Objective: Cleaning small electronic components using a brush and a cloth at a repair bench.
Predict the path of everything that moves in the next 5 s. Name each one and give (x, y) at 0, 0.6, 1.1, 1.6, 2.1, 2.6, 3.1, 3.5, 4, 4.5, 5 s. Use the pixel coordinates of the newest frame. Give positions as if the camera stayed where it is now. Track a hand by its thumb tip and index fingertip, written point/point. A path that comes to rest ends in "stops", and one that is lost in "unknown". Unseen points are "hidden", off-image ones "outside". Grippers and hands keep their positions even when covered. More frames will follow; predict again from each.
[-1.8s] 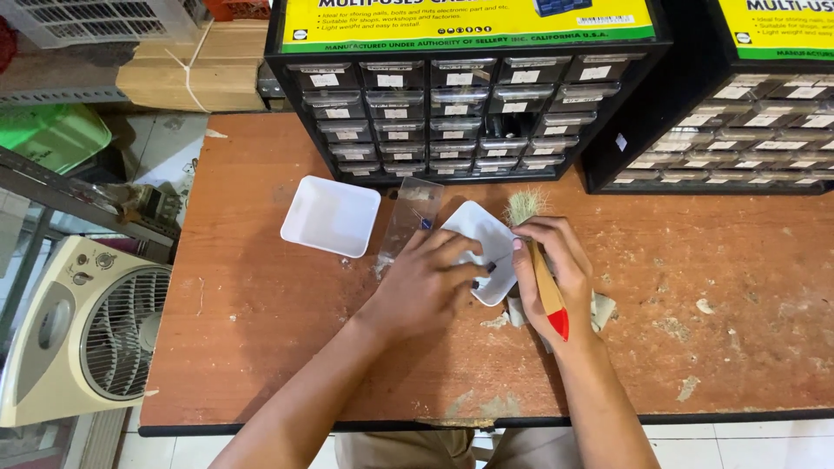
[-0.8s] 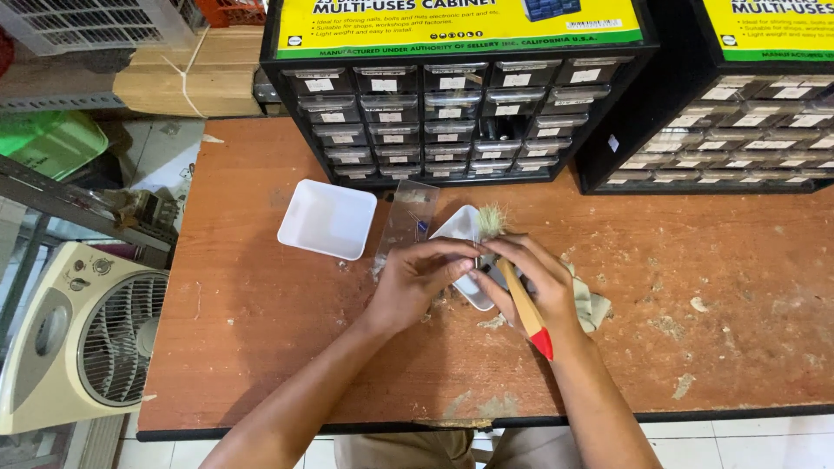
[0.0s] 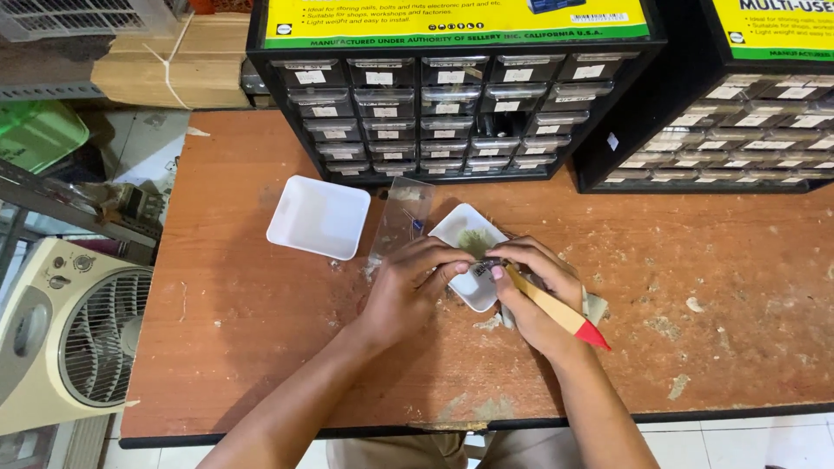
wooden paintbrush with red tip: (534, 294) (543, 286) (521, 294) (573, 273) (583, 277) (586, 297) (544, 323) (496, 337) (491, 341) (498, 327) (522, 335)
small black cylindrical capacitor: (481, 266) (492, 259) (476, 265) (456, 241) (460, 245) (452, 240) (437, 244) (427, 239) stops
left hand: (465, 263)/(476, 258) (460, 260)/(470, 257) (464, 268)/(472, 257) (444, 246)/(449, 241) (450, 248)/(453, 245) (442, 246)/(445, 240) (427, 249)/(431, 245) (414, 246)/(420, 240) stops
right hand: (498, 264)/(487, 254) (505, 260)/(498, 252) (480, 272)/(474, 258) (524, 254)/(517, 232) (526, 273)/(519, 258) (508, 274)/(502, 262) (490, 294)/(483, 277) (463, 315)/(458, 299) (457, 309)/(451, 297) (465, 297)/(461, 281) (471, 304)/(466, 290)

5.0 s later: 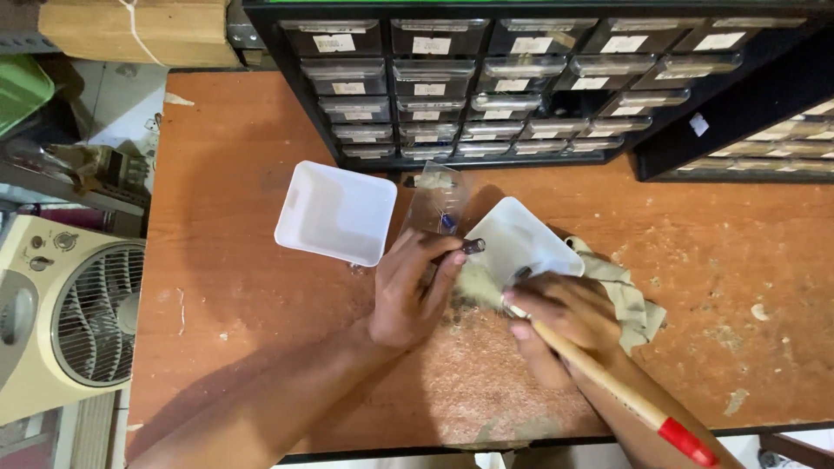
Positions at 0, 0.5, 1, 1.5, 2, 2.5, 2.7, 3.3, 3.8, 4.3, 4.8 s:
wooden paintbrush with red tip: (576, 357) (619, 330) (613, 361) (613, 328) (583, 336) (569, 350) (610, 323) (615, 333) (609, 316) (626, 307) (631, 296)
small black cylindrical capacitor: (473, 246) (475, 252) (485, 251) (485, 243) (483, 238) (481, 241) (479, 243) (491, 247) (484, 256) (477, 264) (484, 261)
left hand: (459, 253)/(462, 244) (467, 258)/(471, 255) (469, 258)/(468, 246) (469, 252)/(471, 250) (471, 253)/(472, 254) (461, 258)/(458, 255) (464, 251)/(461, 248) (465, 258)/(473, 260) (467, 262)/(469, 255) (467, 269)/(468, 256) (473, 270)/(479, 257)
right hand: (515, 317)/(507, 299) (563, 309)/(546, 273) (567, 327)/(560, 298) (566, 284)/(562, 262) (529, 289)/(524, 278) (520, 310)/(511, 288) (568, 284)/(565, 256) (568, 288)/(562, 264) (544, 286)/(520, 264) (575, 285)/(552, 262) (583, 283)/(567, 253)

